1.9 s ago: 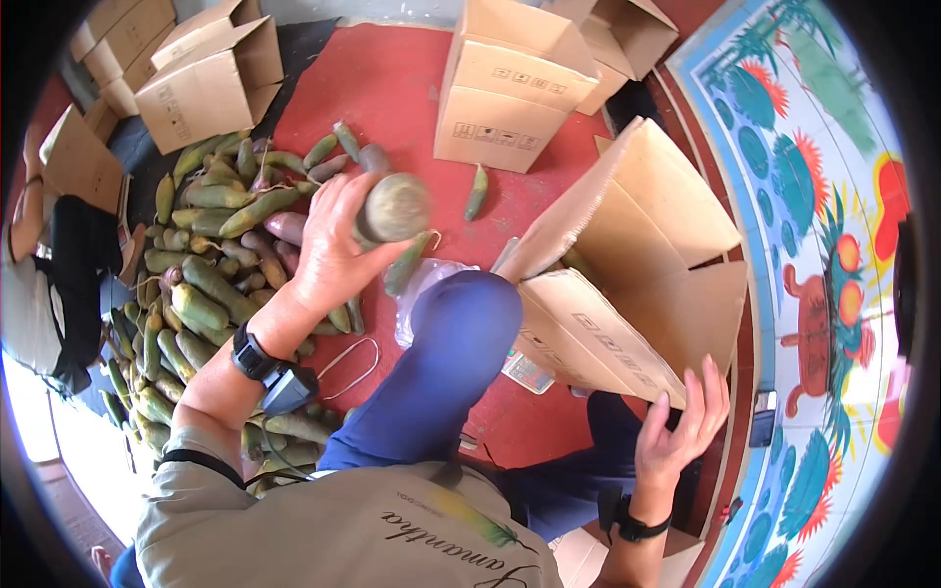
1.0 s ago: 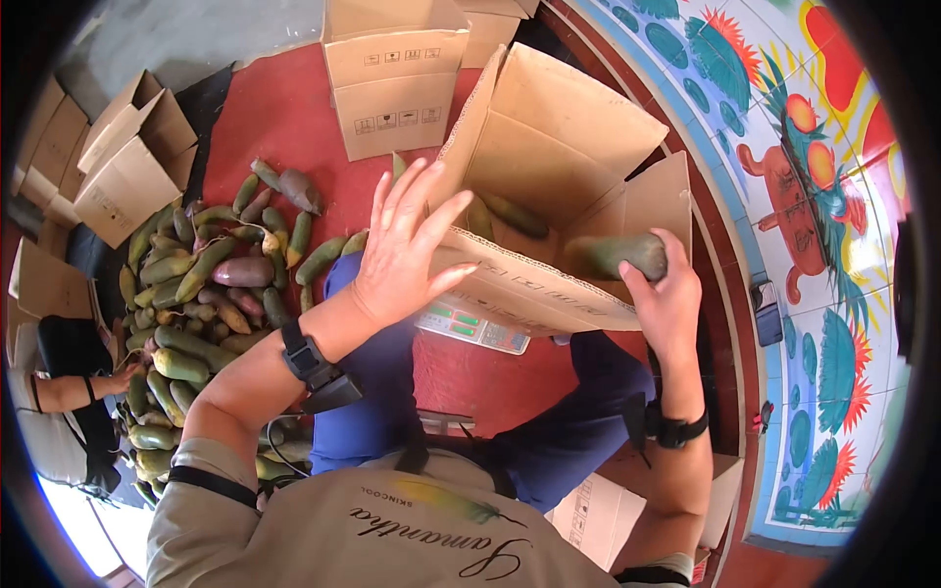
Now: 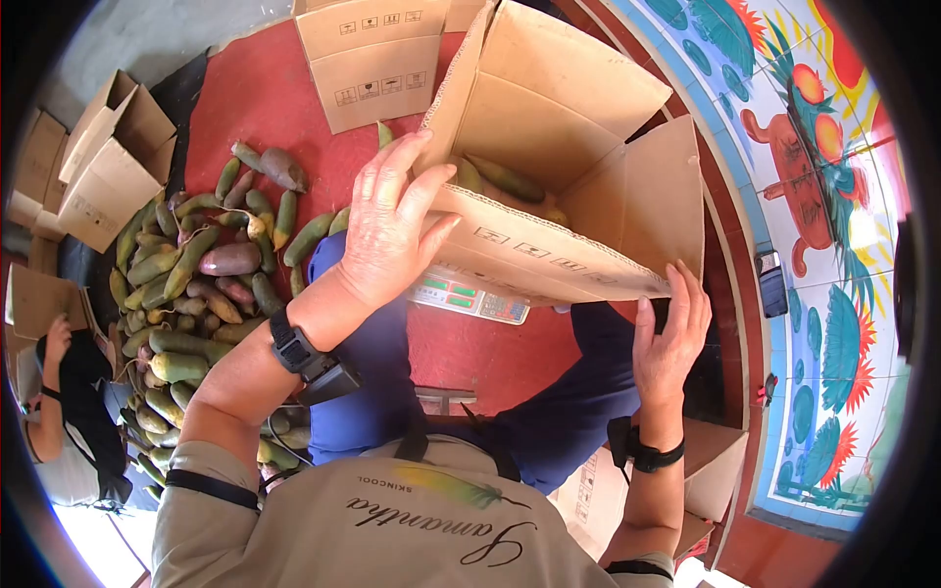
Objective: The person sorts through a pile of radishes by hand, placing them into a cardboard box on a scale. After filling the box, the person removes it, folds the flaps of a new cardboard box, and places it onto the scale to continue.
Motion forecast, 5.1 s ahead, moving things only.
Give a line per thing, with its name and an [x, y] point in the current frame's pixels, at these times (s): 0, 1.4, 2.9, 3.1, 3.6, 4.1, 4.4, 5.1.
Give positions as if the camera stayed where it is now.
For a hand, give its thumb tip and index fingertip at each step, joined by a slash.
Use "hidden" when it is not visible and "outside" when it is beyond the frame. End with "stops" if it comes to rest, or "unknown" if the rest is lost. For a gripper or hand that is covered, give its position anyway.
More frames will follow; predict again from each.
plump bright green radish: [179, 367] [179, 367] [460, 46] [554, 177] hidden hidden hidden hidden
left hand: [444, 220]/[444, 168] [245, 364]/[235, 353] [453, 69]/[412, 13] [545, 187]/[542, 125] [361, 160]/[358, 139] [266, 340]/[263, 338] [269, 397]/[266, 393] [288, 433]/[287, 425]

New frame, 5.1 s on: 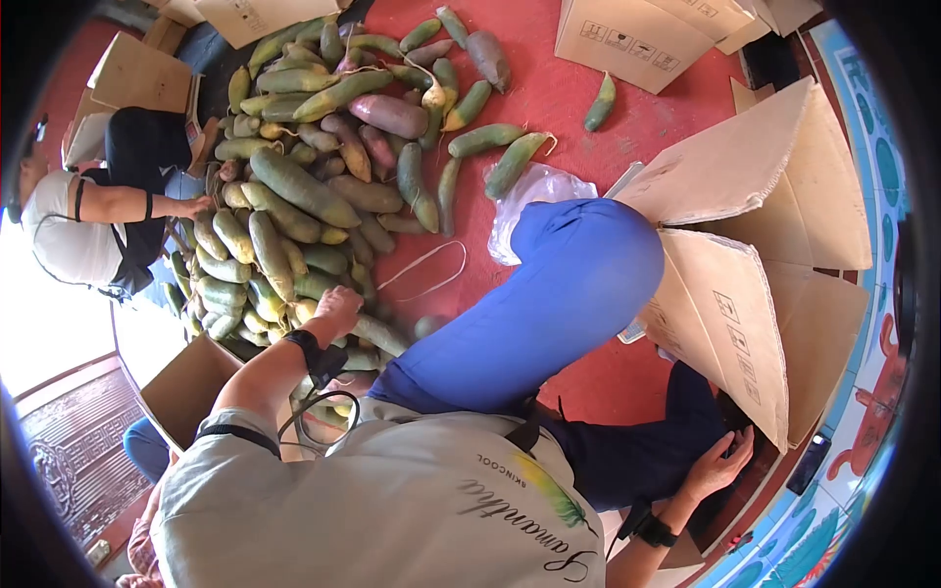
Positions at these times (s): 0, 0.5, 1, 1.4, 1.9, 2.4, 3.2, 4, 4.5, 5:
dusty green radish with pale end: [375, 332] [397, 350] [394, 319] [450, 101] [874, 389] [815, 353] hidden hidden hidden hidden
long green radish: hidden hidden hidden hidden hidden hidden hidden [416, 344] [415, 348] [406, 311]
left hand: [354, 317]/[356, 307] [385, 348]/[399, 336] [390, 320]/[397, 296] [455, 133]/[424, 62] unknown

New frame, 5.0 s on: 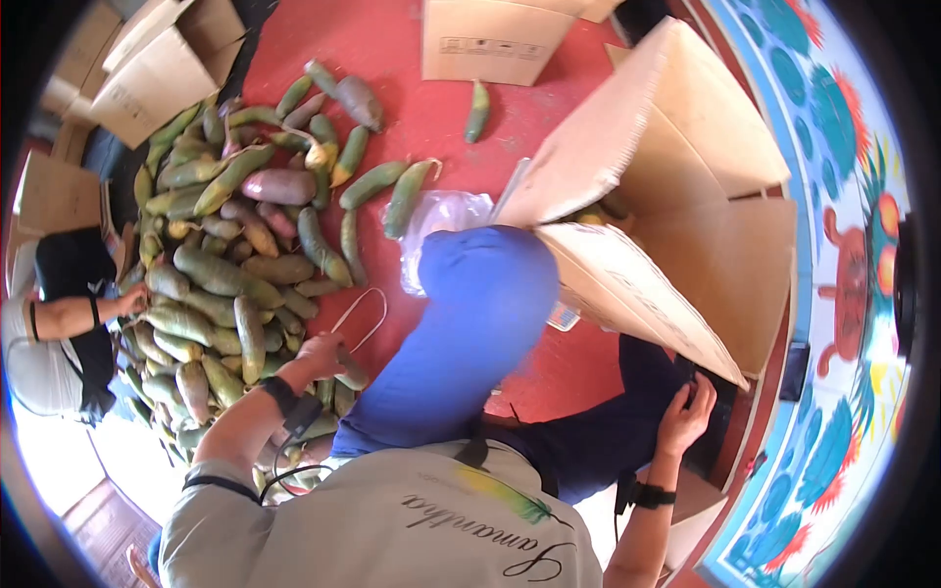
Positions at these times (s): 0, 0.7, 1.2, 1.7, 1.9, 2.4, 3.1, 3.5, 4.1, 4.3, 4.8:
long green radish: [346, 367] [736, 135] [709, 294] hidden hidden hidden hidden hidden hidden hidden hidden
slender green radish: [250, 338] [250, 338] [250, 338] [250, 338] [250, 338] [252, 341] [283, 232] [740, 110] [781, 291] hidden hidden
left hand: [343, 371]/[343, 345] [667, 144]/outside [726, 252]/[757, 216] [308, 209]/[308, 188] [261, 253]/[255, 238] [256, 313]/[228, 292] [263, 207]/[229, 174] outside [733, 252]/[786, 234] [713, 210]/[757, 170] [566, 162]/[552, 113]
right hand: [690, 387]/[700, 374] [695, 397]/[707, 387] [697, 401]/[708, 392] [695, 397]/[702, 388] stops

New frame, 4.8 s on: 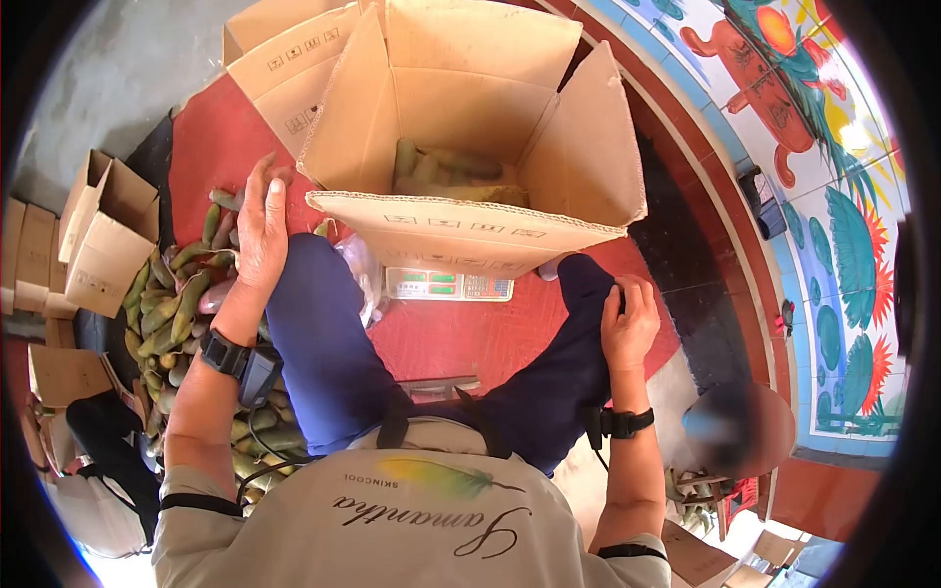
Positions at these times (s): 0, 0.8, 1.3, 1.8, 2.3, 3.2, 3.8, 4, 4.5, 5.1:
long green radish with yellow root end: [205, 370] [205, 370] [205, 370] [205, 370] [205, 370] [197, 367] [210, 111] [295, 108] [405, 156] hidden
left hand: [276, 177]/[271, 153] [276, 352]/[272, 350] [298, 399]/[295, 398] [308, 369]/[299, 362] [285, 371]/[262, 348] [237, 348]/[230, 341] [177, 172]/[161, 145] [266, 132]/[257, 88] [410, 157]/[414, 127] [214, 220]/[210, 200]
right hand: [617, 289]/[620, 281] [610, 285]/[609, 277] [608, 283]/[606, 275] [604, 280]/[602, 272] [607, 280]/[605, 272] [603, 278]/[602, 271] [608, 283]/[608, 275] stops

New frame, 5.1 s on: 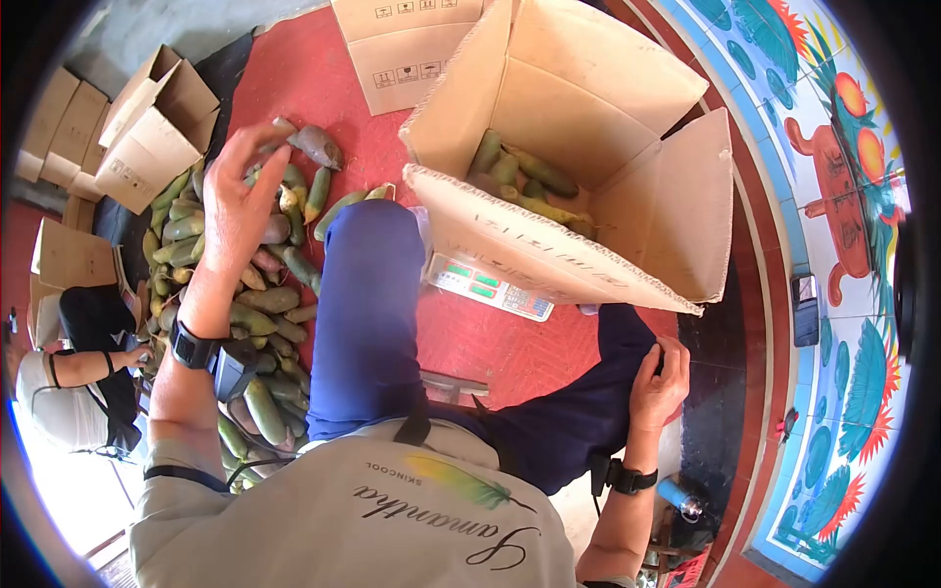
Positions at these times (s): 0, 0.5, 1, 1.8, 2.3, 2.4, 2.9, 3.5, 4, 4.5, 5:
empty cardboard box with printed symbols: hidden hidden hidden hidden outside outside [589, 586] [680, 541] hidden hidden outside
left hand: [284, 157]/[287, 133] [258, 277]/[253, 272] [249, 291]/[245, 287] [235, 318]/[230, 313] [289, 185]/[294, 174] [292, 171]/[299, 159] [345, 134]/[352, 118] [402, 169]/[388, 116] [368, 160]/[353, 105] outside outside
right hand: [662, 348]/[663, 340] [659, 347]/[660, 339] [657, 348]/[659, 340] [653, 341]/[655, 334] [666, 439]/[679, 434] [673, 477]/[692, 473] [606, 586]/outside outside unknown

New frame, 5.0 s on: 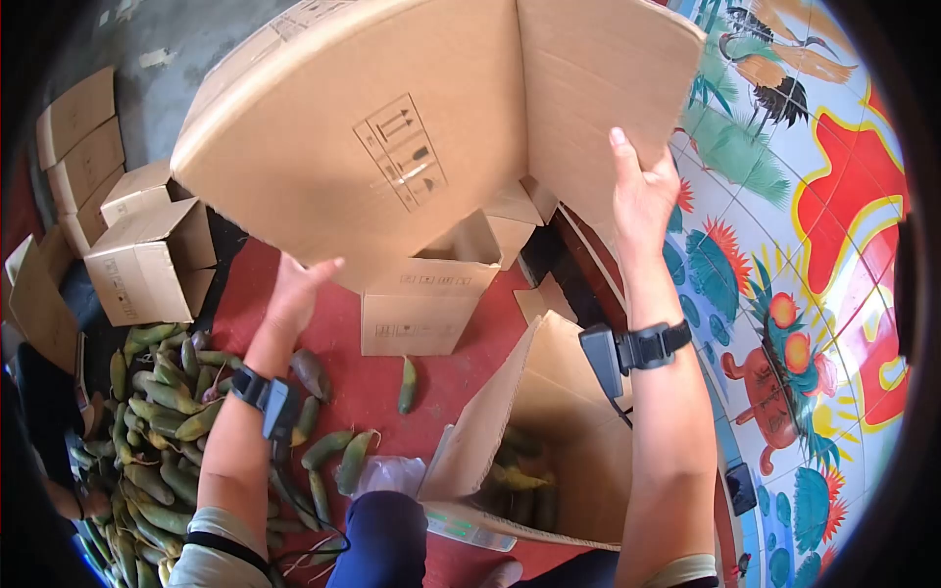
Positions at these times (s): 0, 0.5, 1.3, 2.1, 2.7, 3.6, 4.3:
large open cardboard box of radishes: [537, 441] [537, 441] [537, 441] [537, 441] [536, 431] outside outside
empty cardboard box with printed symbols: [419, 132] [456, 180] stops
left hand: [340, 259]/[318, 221] [360, 240]/[336, 204] [358, 310]/[338, 276] [469, 417]/[458, 398] [487, 403]/[467, 407] outside/[640, 586] [623, 540]/[618, 532]
right hand: [614, 131]/[627, 115] [551, 221]/[555, 210] [668, 358]/[672, 340] [659, 583]/[649, 587] [642, 469]/[639, 469] outside unknown

